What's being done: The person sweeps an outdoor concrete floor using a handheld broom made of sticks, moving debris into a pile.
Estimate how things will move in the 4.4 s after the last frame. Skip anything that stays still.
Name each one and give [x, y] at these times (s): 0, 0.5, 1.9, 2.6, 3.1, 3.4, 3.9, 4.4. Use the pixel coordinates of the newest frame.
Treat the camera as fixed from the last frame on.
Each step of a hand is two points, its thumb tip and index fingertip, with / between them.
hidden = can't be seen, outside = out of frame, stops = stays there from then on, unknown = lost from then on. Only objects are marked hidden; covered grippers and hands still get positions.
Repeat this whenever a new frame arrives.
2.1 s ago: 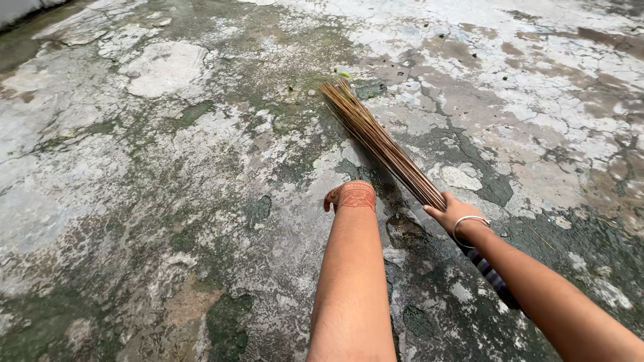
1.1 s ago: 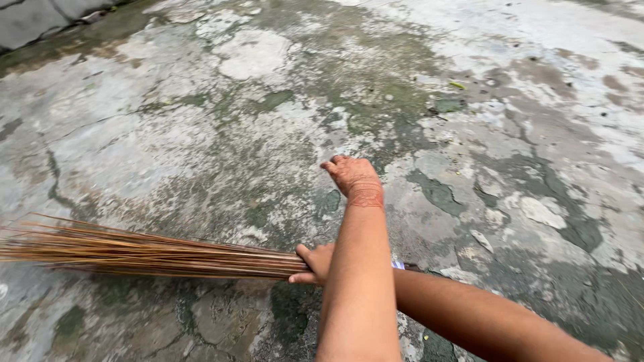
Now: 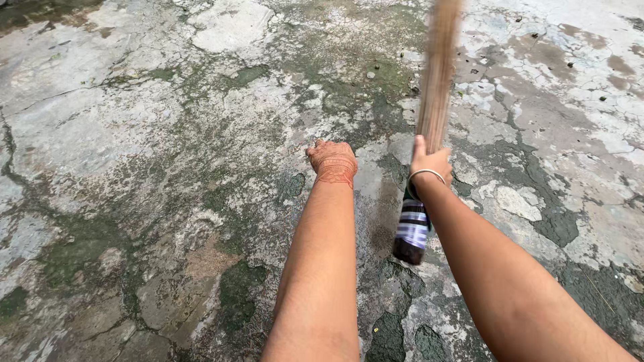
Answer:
stick broom with wrapped handle: [433, 116] [489, 195] [460, 144] [528, 112] outside outside [554, 150] [509, 127]
left hand: [348, 165]/[340, 155] [340, 175]/[332, 166] [389, 215]/[373, 204] [493, 174]/[469, 165] [499, 185]/[497, 179] [447, 159]/[447, 158] [412, 150]/[412, 148] [430, 137]/[432, 134]
right hand: [418, 139]/[440, 156] [404, 185]/[428, 203] [402, 152]/[415, 166] [479, 133]/[476, 146] outside [612, 255]/[629, 276] [540, 209]/[567, 198] [530, 188]/[533, 181]

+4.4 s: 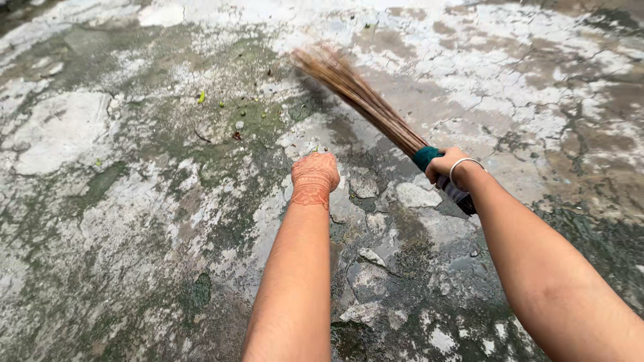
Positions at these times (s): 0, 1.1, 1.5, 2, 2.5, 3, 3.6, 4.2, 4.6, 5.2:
stick broom with wrapped handle: [392, 129] [358, 165] [415, 122] [426, 188] [329, 159] [322, 164] [299, 258] [234, 232] [200, 275] [183, 281]
left hand: [324, 174]/[326, 167] [309, 182]/[309, 172] [304, 182]/[308, 168] [311, 188]/[313, 177] [315, 179]/[303, 182] [322, 195]/[322, 195] [245, 271]/[246, 258] [144, 279]/[154, 253] [227, 275]/[232, 254] [192, 278]/[187, 271]
right hand: [433, 180]/[433, 170] [354, 226]/[365, 220] [422, 181]/[431, 172] [362, 235]/[393, 238] [276, 215]/[301, 217] [369, 144]/[385, 160] [294, 229]/[317, 260] [227, 217]/[279, 234] [243, 245]/[281, 263] [238, 255]/[273, 270]

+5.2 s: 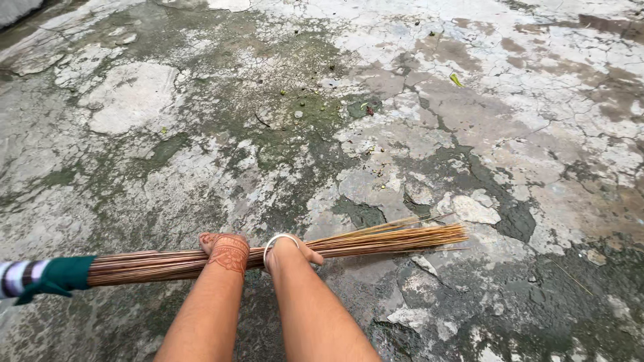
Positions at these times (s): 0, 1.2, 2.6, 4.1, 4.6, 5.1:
stick broom with wrapped handle: [226, 259] [262, 234] [252, 238] [284, 130] [233, 111] [281, 204]
left hand: [235, 258]/[229, 251] [251, 245]/[248, 232] [237, 245]/[242, 234] [283, 175]/[266, 171] [271, 122]/[253, 143] [295, 137]/[244, 127]
right hand: [282, 241]/[312, 260] [305, 210]/[329, 220] [294, 212]/[313, 219] [297, 116]/[282, 141] [325, 210]/[324, 180] [328, 233]/[351, 215]

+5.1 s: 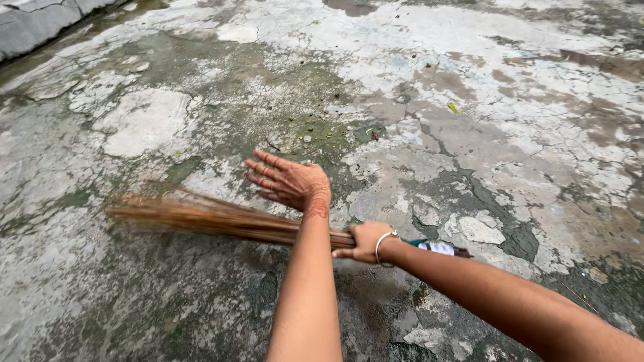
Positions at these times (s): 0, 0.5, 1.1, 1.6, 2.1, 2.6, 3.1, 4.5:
stick broom with wrapped handle: [287, 231] [318, 260] [342, 173] [216, 242] [320, 200] [402, 147] [389, 170] [333, 196]
left hand: [302, 165]/[253, 157] [299, 176]/[268, 155] [336, 168]/[314, 151] [354, 177]/[347, 164] [320, 209]/[311, 199] [365, 192]/[356, 201] [332, 187]/[331, 176] [289, 224]/[268, 213]
right hand: [336, 260]/[356, 240] [369, 261]/[376, 241] [340, 188]/[357, 191] [298, 263]/[293, 238] [343, 218]/[352, 203] [391, 163]/[399, 173] [377, 154]/[382, 169] [327, 136]/[347, 140]

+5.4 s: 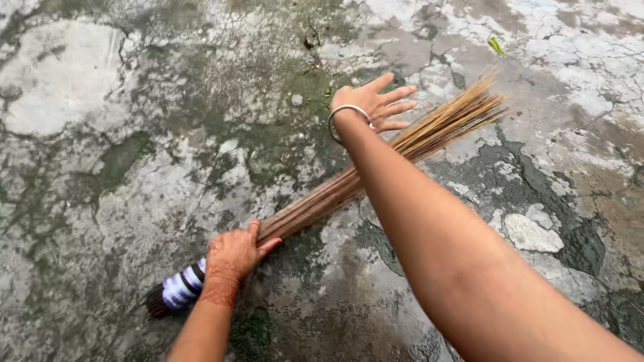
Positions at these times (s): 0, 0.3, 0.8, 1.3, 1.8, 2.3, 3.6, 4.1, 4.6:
stick broom with wrapped handle: [327, 196] [301, 154] [400, 150] [295, 162] [347, 106] [311, 117] [616, 312] outside [356, 176]
left hand: [283, 241]/[256, 221] [290, 184]/[260, 188] [369, 196]/[339, 185] [284, 192]/[253, 197] [344, 119]/[323, 131] [281, 125]/[270, 144] [483, 231]/[464, 221] [395, 224]/[392, 206] [406, 218]/[410, 208]
right hand: [357, 98]/[396, 78] [348, 101]/[389, 94] [394, 116]/[418, 142] [322, 123]/[348, 140] [380, 76]/[383, 119] [316, 102]/[297, 125] [475, 252]/[498, 270] [457, 328]/outside [365, 234]/[386, 227]

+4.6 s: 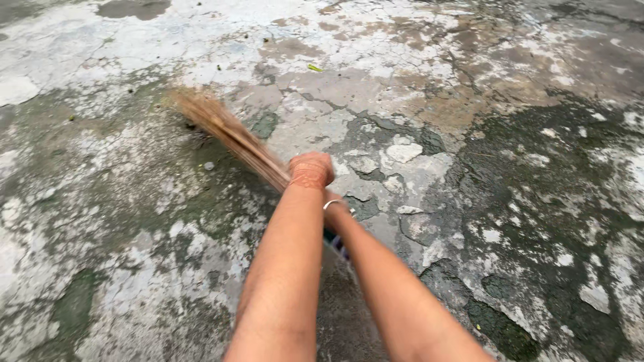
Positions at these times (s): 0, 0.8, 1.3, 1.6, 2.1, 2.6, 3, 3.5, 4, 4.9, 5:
stick broom with wrapped handle: [274, 173] [244, 216] [289, 109] [314, 120] [197, 208] [162, 173] [216, 203] [122, 225] outside [141, 197] [150, 198]
left hand: [324, 173]/[323, 168] [272, 162]/[267, 157] [250, 147]/[242, 145] [245, 176]/[237, 177] [141, 238]/[130, 239] [116, 247]/[107, 245] [145, 231]/[140, 227] [108, 253]/[102, 252] [127, 196]/[128, 194] [101, 233]/[102, 232] [119, 217]/[121, 216]
right hand: [307, 208]/[318, 197] [256, 164]/[253, 167] [318, 140]/[327, 120] [333, 155]/[345, 125] [184, 261]/[214, 235] [196, 202]/[200, 176] [216, 255]/[237, 226] [144, 260]/[154, 225] [190, 300]/[180, 294] [208, 202]/[198, 181] [213, 203]/[201, 181]

